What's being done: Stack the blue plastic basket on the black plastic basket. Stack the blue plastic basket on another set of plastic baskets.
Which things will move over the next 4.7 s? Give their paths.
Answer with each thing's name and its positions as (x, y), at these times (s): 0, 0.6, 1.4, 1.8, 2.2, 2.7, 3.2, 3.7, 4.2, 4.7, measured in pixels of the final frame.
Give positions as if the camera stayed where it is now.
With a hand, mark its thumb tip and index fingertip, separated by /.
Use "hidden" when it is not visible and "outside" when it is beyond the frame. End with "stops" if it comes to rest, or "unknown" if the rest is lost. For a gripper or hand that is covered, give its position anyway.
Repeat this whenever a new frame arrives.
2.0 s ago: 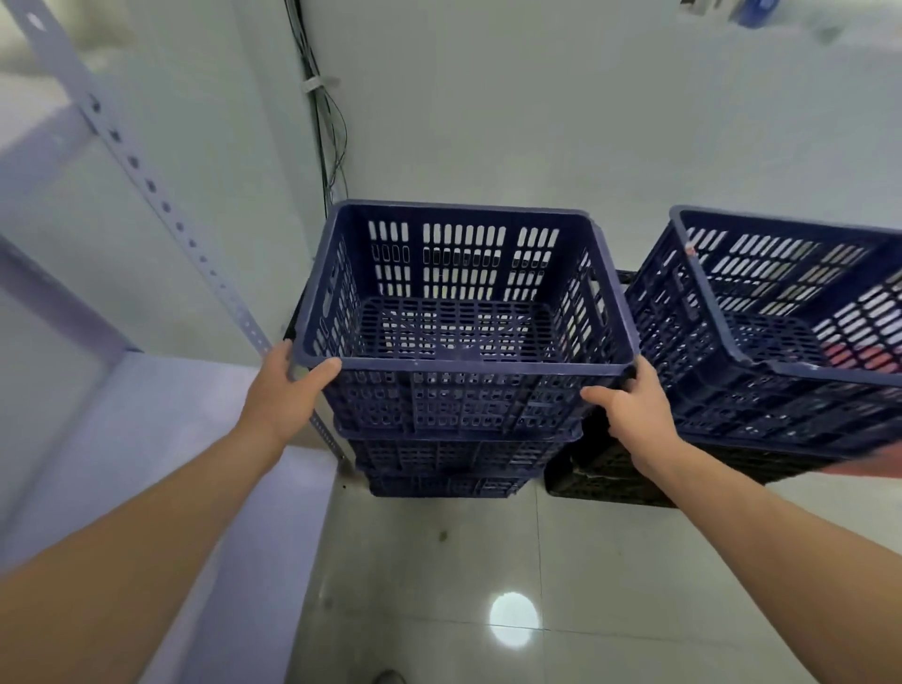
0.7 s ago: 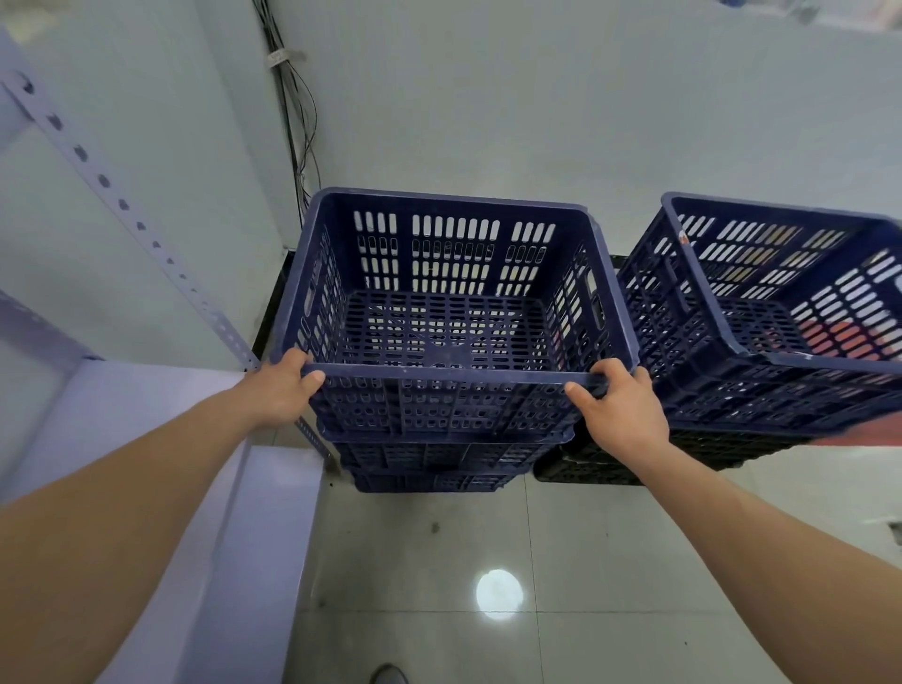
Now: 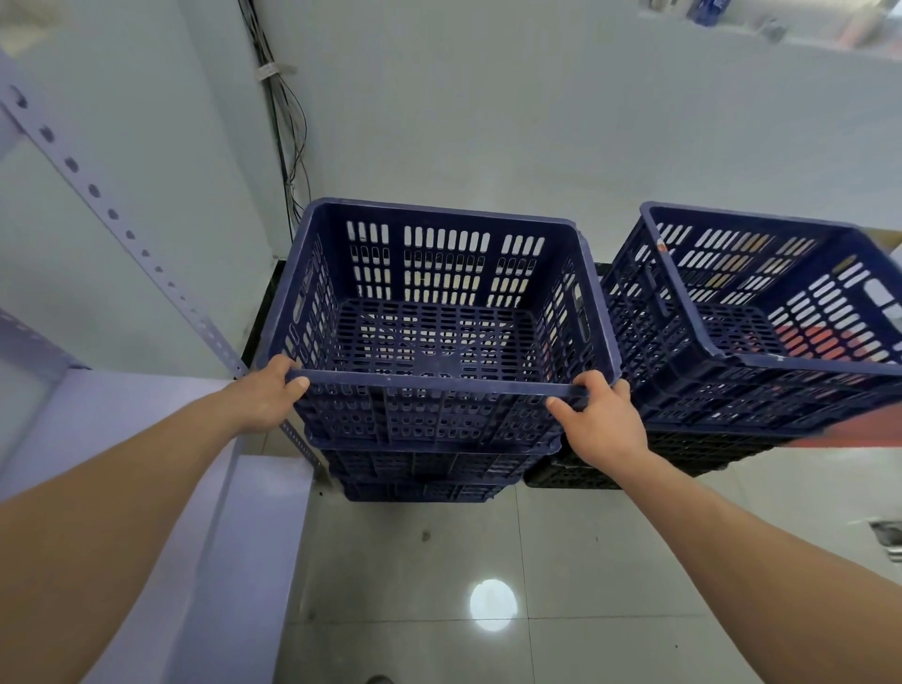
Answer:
stack of blue plastic baskets: (437, 350) (418, 352) stops
stack of blue and black plastic baskets: (740, 343) (740, 343) (740, 343) (740, 343) (740, 343) (726, 340) (705, 340) (680, 352) (666, 357) (666, 354)
left hand: (302, 374)/(292, 372) (393, 349)/(356, 347) (730, 390)/(705, 368) (695, 406)/(663, 379) (703, 420)/(646, 384) (665, 421)/(621, 400) (649, 424)/(611, 401) (636, 449)/(595, 426) (616, 449)/(579, 430) (615, 449)/(576, 422)
right hand: (548, 397)/(574, 387) (662, 375)/(689, 337) outside outside (864, 446)/(879, 430) (805, 427)/(815, 414) (799, 423)/(804, 408) (783, 433)/(783, 410) (771, 449)/(772, 429) (772, 448)/(774, 425)

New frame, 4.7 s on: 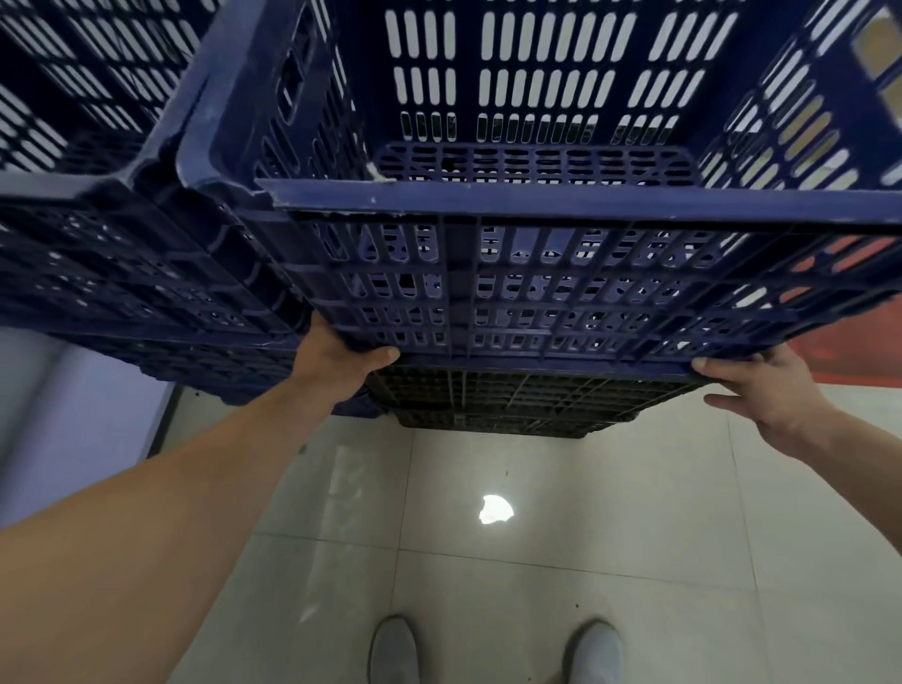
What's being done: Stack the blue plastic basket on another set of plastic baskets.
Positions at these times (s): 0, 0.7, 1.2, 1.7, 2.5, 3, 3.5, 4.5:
stack of blue plastic baskets: (113, 219) (113, 219) (113, 219) (113, 219) (113, 219) (113, 219) (113, 219) (99, 140)
left hand: (394, 349)/(351, 307) (412, 341)/(363, 302) (292, 301)/(237, 278) outside/(227, 48) outside outside/(288, 4) outside/(51, 137) (141, 252)/(99, 255)
right hand: (691, 366)/(713, 331) (702, 344)/(723, 312) outside outside outside outside outside outside

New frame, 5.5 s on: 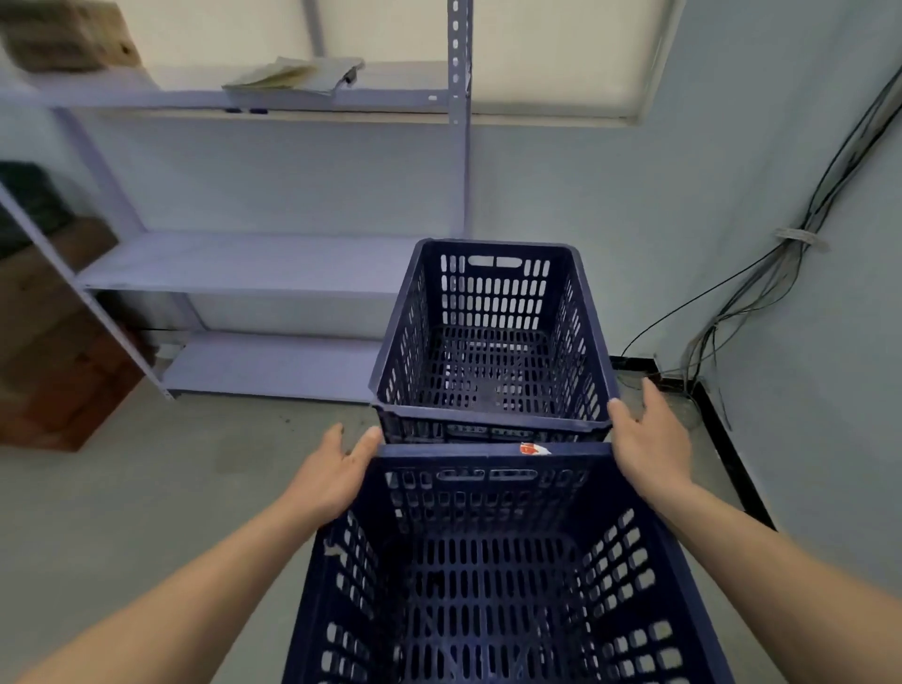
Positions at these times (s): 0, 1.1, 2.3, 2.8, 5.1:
stack of blue and black plastic baskets: (496, 578) outside (487, 675) (486, 680) hidden
left hand: (375, 424)/(338, 419) outside outside outside unknown
right hand: (617, 401)/(647, 378) outside outside outside unknown

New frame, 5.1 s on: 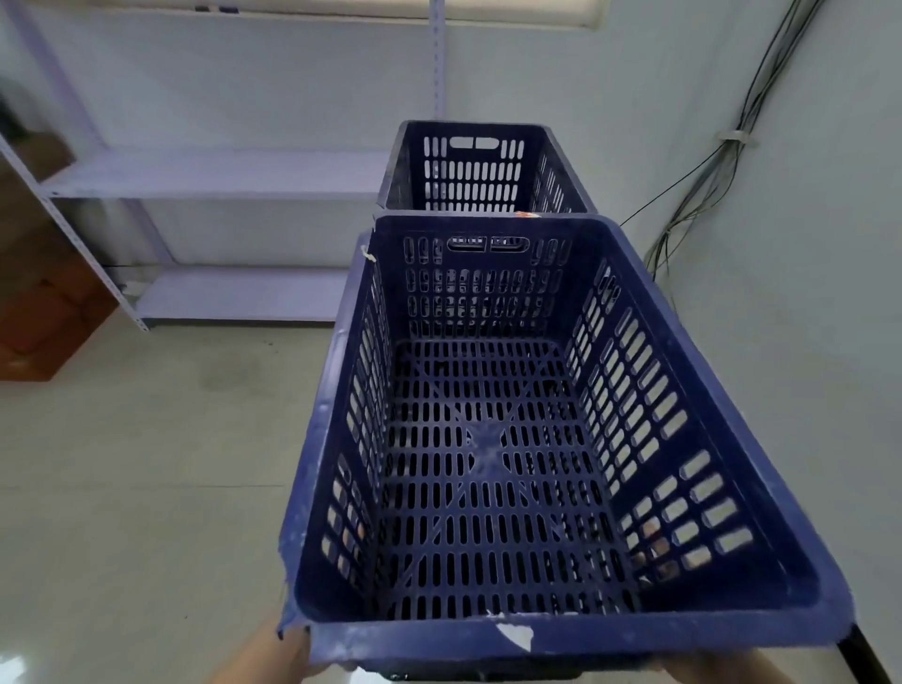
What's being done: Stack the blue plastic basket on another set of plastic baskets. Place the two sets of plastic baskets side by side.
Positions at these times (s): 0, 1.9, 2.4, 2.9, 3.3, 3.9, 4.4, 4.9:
stack of blue and black plastic baskets: hidden hidden hidden (504, 426) (493, 404) (495, 401) (495, 416) (502, 413)

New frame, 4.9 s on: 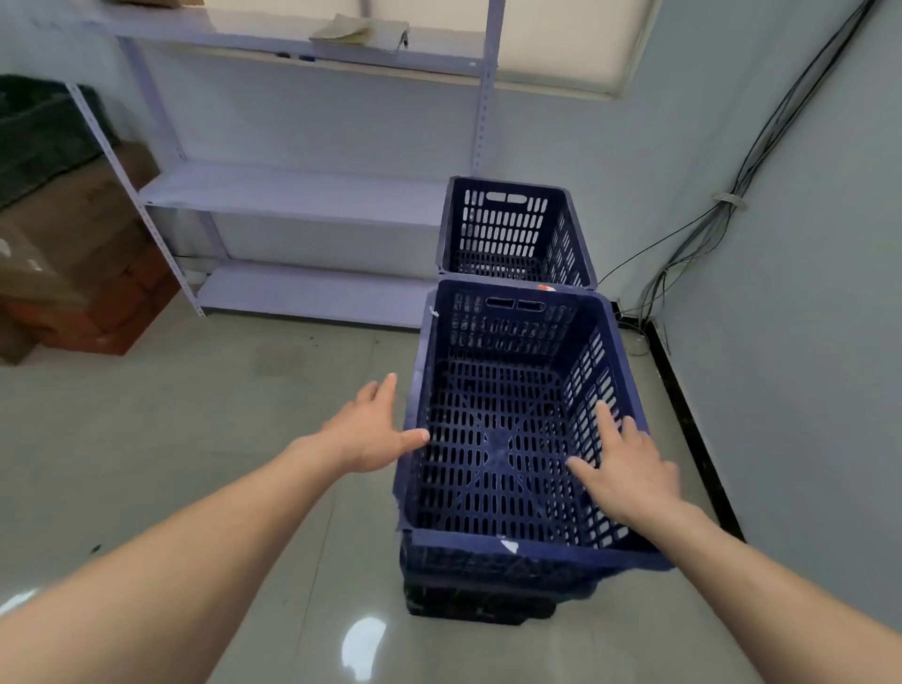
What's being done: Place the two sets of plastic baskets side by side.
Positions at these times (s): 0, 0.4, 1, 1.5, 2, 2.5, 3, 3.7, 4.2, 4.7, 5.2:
stack of blue plastic baskets: (510, 240) (510, 240) (510, 240) (510, 240) (510, 240) (510, 240) (510, 240) (479, 245) stops
left hand: (428, 430)/(390, 369) (351, 384)/(322, 318) (297, 220)/(270, 162) (266, 164)/(269, 121) (338, 156)/(348, 124) (414, 127)/(425, 107) (457, 193)/(467, 181) (460, 221)/(457, 227) stops
right hand: (567, 450)/(602, 396) (492, 390)/(539, 335) (459, 266)/(506, 225) (422, 229)/(476, 201) (464, 224)/(518, 208) (501, 207)/(553, 206) (469, 259)/(511, 275) (463, 287)/(497, 284) (461, 287)/(496, 286) (459, 287)/(500, 279) (468, 277)/(502, 273)

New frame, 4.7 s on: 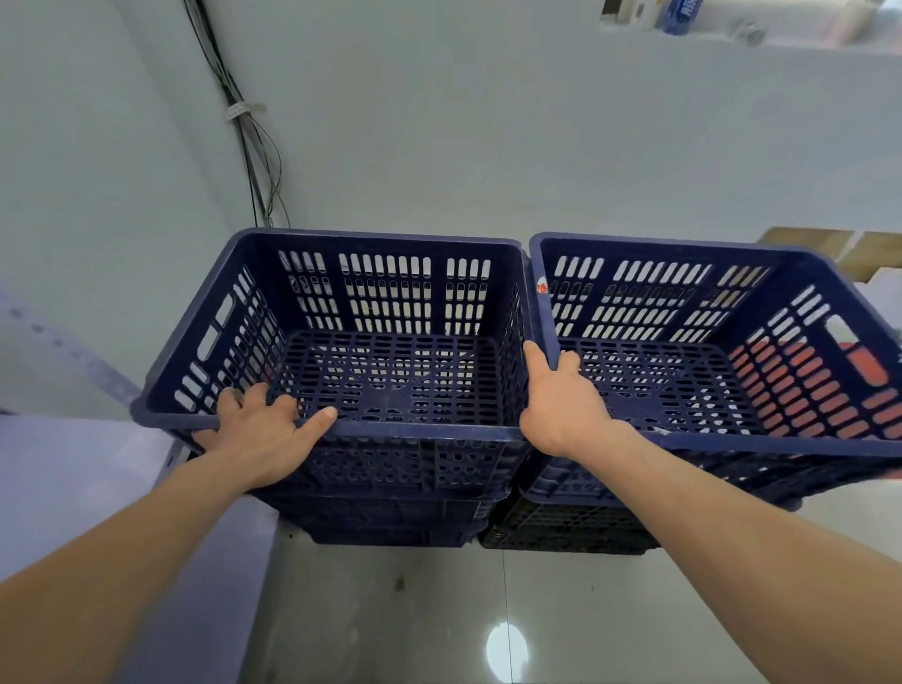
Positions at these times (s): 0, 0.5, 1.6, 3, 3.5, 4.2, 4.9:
stack of blue plastic baskets: (359, 384) (357, 387) (361, 395) (373, 383) (376, 390) (464, 411) (464, 411)
stack of blue and black plastic baskets: (688, 392) (688, 392) (688, 392) (664, 385) (672, 392) (671, 400) (677, 398)
left hand: (328, 402)/(285, 423) (331, 407)/(292, 416) (305, 481)/(248, 457) (382, 499)/(386, 492) (383, 506)/(391, 511) (563, 481)/(529, 455) (557, 486)/(525, 454)
right hand: (533, 405)/(534, 337) (524, 384)/(531, 329) (545, 507)/(551, 483) (568, 495)/(566, 492) (567, 501)/(562, 509) (793, 514)/(844, 492) (786, 504)/(809, 472)

